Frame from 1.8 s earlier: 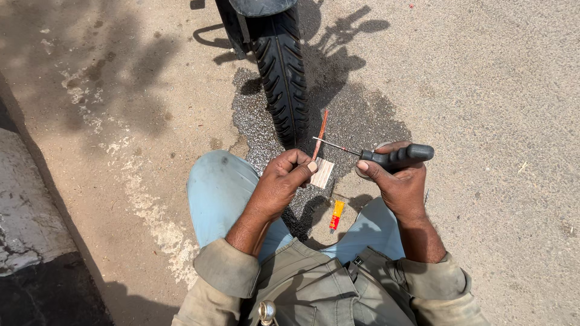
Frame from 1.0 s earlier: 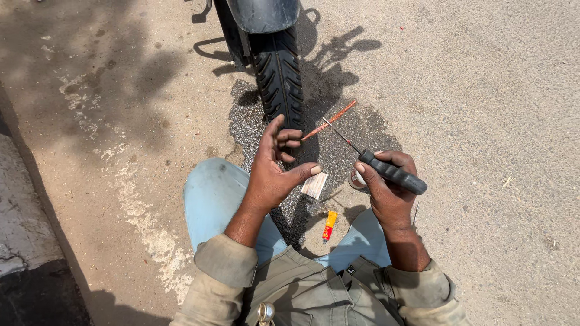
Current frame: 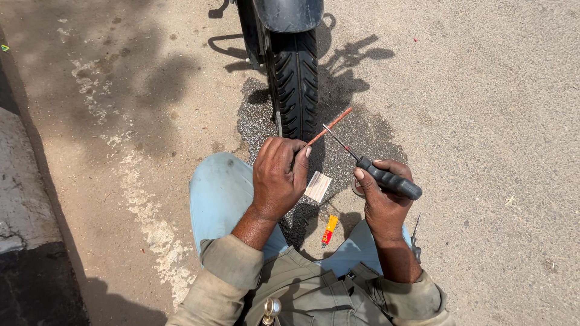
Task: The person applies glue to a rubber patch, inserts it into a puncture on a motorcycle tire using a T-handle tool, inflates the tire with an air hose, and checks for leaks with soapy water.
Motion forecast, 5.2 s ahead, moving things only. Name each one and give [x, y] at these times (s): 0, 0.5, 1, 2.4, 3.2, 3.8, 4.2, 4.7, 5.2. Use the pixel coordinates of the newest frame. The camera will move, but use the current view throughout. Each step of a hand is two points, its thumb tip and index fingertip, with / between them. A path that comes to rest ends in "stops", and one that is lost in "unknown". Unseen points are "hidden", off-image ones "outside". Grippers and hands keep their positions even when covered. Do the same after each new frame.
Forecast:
black-handled plug insertion tool: [376, 172] [390, 174] [399, 177] [335, 195] [315, 207] [325, 207] [320, 199] stops
reddish rubber plug strip: [329, 128] [357, 117] [390, 126] [323, 143] [325, 154] [340, 155] [327, 145] stops
red and yellow glue tube: [330, 230] [330, 230] [330, 230] [330, 230] [338, 206] [373, 165] [367, 167] [366, 169] [361, 169]
left hand: [307, 149]/[301, 150] [338, 162]/[324, 141] [343, 166]/[360, 170] [344, 161]/[353, 177] [340, 184]/[335, 183] [353, 188]/[349, 174] [341, 169]/[338, 168] [339, 166]/[336, 164] [335, 162]/[334, 173]
right hand: [360, 174]/[376, 164] [375, 175]/[392, 166] [388, 185]/[399, 168] [346, 209]/[343, 189] [324, 217]/[329, 215] [372, 171]/[380, 156] [387, 167]/[378, 166] [387, 169]/[376, 168] [380, 170]/[374, 168]

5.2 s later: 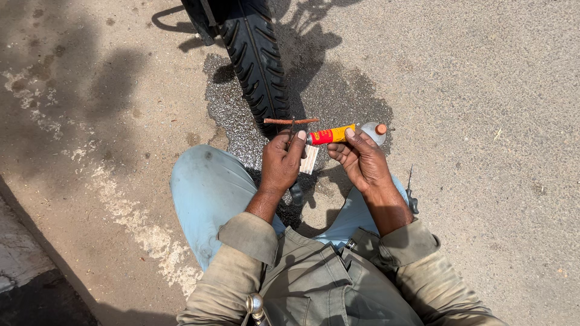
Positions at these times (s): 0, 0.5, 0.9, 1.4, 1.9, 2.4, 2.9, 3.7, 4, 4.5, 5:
reddish rubber plug strip: [292, 121] [279, 115] [286, 118] [288, 119] [292, 118] [293, 116] [294, 116] [292, 114] [296, 116] [299, 120] [303, 121]
red and yellow glue tube: [332, 135] [325, 136] [327, 138] [329, 138] [334, 99] [324, 100] [328, 99] [340, 100] [324, 97] [310, 92] [318, 95]
right hand: [351, 132]/[345, 131] [346, 131]/[339, 133] [347, 133]/[340, 134] [345, 134]/[338, 136] [354, 89]/[352, 90] [340, 88]/[340, 88] [342, 88]/[343, 87] [352, 88]/[354, 86] [336, 87]/[338, 83] [319, 82]/[323, 79] [325, 83]/[330, 80]

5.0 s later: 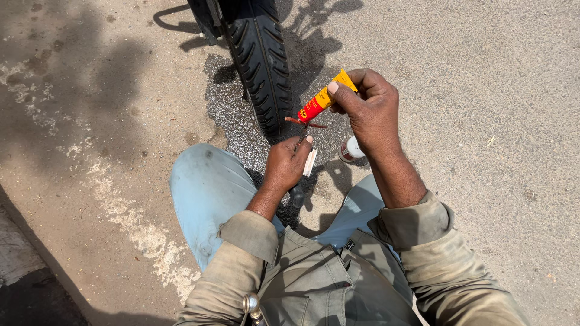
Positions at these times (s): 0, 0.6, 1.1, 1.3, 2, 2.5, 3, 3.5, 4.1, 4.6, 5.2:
black-handled plug insertion tool: [296, 183] [302, 145] [307, 147] [307, 148] [307, 151] [307, 154] [306, 157] [293, 164] [288, 167] [288, 171] [286, 172]
reddish rubber plug strip: [305, 123] [318, 134] [327, 141] [327, 142] [329, 146] [330, 153] [327, 154] [310, 146] [294, 132] [273, 118] [282, 120]
red and yellow glue tube: [325, 97] [348, 97] [349, 113] [350, 114] [353, 115] [351, 111] [355, 108] [355, 109] [357, 111] [326, 129] [331, 126]
left hand: [311, 139]/[305, 155] [304, 142]/[296, 150] [310, 146]/[299, 147] [311, 148]/[300, 148] [311, 148]/[301, 149] [313, 150]/[302, 152] [312, 149]/[300, 156] [305, 150]/[296, 154] [300, 141]/[301, 146] [289, 129]/[294, 143] [301, 136]/[298, 136]
right hand: [332, 86]/[336, 83] [358, 85]/[361, 81] [353, 99]/[356, 97] [353, 101]/[355, 99] [359, 100]/[362, 98] [357, 97]/[360, 96] [359, 93]/[363, 94] [370, 97]/[370, 95] [372, 99]/[371, 99] [348, 118]/[340, 122] [352, 122]/[347, 123]

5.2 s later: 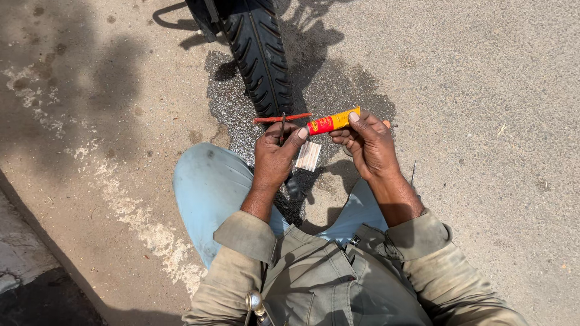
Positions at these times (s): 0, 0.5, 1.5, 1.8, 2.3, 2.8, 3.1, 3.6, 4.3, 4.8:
black-handled plug insertion tool: [289, 170] [286, 172] [283, 174] [282, 173] [283, 173] [281, 171] [276, 173] [279, 173] [290, 180] [284, 170]
reddish rubber plug strip: [283, 118] [280, 116] [276, 117] [279, 117] [273, 117] [274, 112] [277, 114] [267, 112] [293, 110] [288, 104]
red and yellow glue tube: [333, 121] [334, 125] [330, 128] [330, 128] [331, 129] [321, 131] [324, 134] [328, 129] [329, 159] outside
left hand: [303, 133]/[301, 133] [307, 136]/[304, 129] [295, 133]/[297, 130] [296, 132]/[297, 138] [300, 132]/[295, 124] [290, 124]/[291, 134] [289, 126]/[290, 150] [297, 135]/[290, 118] [311, 138]/[314, 130] [309, 134]/[309, 128]
right hand: [355, 116]/[350, 117] [356, 120]/[350, 120] [350, 125]/[346, 123] [350, 127]/[347, 122] [352, 128]/[346, 129] [342, 134]/[339, 127] [345, 133]/[340, 130] [349, 130]/[344, 131] [319, 149]/[317, 131] outside

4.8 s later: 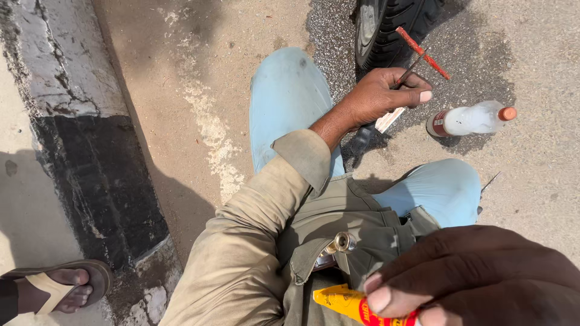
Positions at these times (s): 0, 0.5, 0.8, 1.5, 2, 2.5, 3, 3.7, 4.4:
black-handled plug insertion tool: [373, 125] [362, 110] [354, 86] [328, 57] [360, 37] [380, 53] [377, 52] stops
reddish rubber plug strip: [422, 53] [386, 32] [345, 13] outside outside outside outside outside outside
black-handled reamer tool: [482, 193] [482, 193] [482, 193] [550, 179] hidden [496, 100] [481, 67] [434, 47] outside
left hand: [427, 98]/[426, 92] [408, 72]/[407, 65] [373, 48]/[379, 42] [338, 15]/[344, 2] outside outside outside outside outside
right hand: outside/[445, 309] [562, 179]/[550, 156] [483, 210]/[495, 203] [509, 187]/[525, 184] [521, 143]/[541, 116] [420, 127]/[439, 101] [427, 117]/[450, 89] [420, 117]/[441, 85] [413, 109]/[440, 58]

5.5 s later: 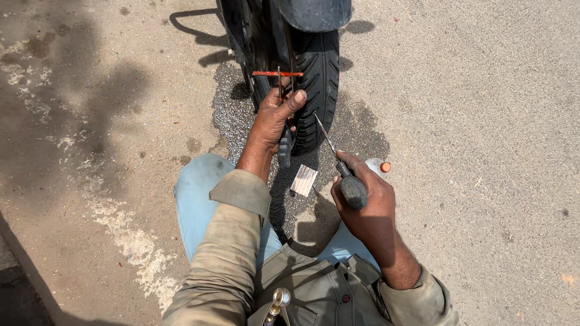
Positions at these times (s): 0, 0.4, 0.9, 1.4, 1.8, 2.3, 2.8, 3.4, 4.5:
black-handled reamer tool: [344, 171] [354, 176] [344, 178] [339, 170] [337, 162] [341, 196] [336, 168] [352, 168] [342, 195]
right hand: [333, 181]/[339, 153] [342, 181]/[348, 156] [334, 183]/[339, 158] [326, 172]/[334, 152] [321, 168]/[330, 145] [331, 202]/[340, 174] [325, 175]/[334, 150] [336, 173]/[342, 156] [327, 197]/[341, 171]

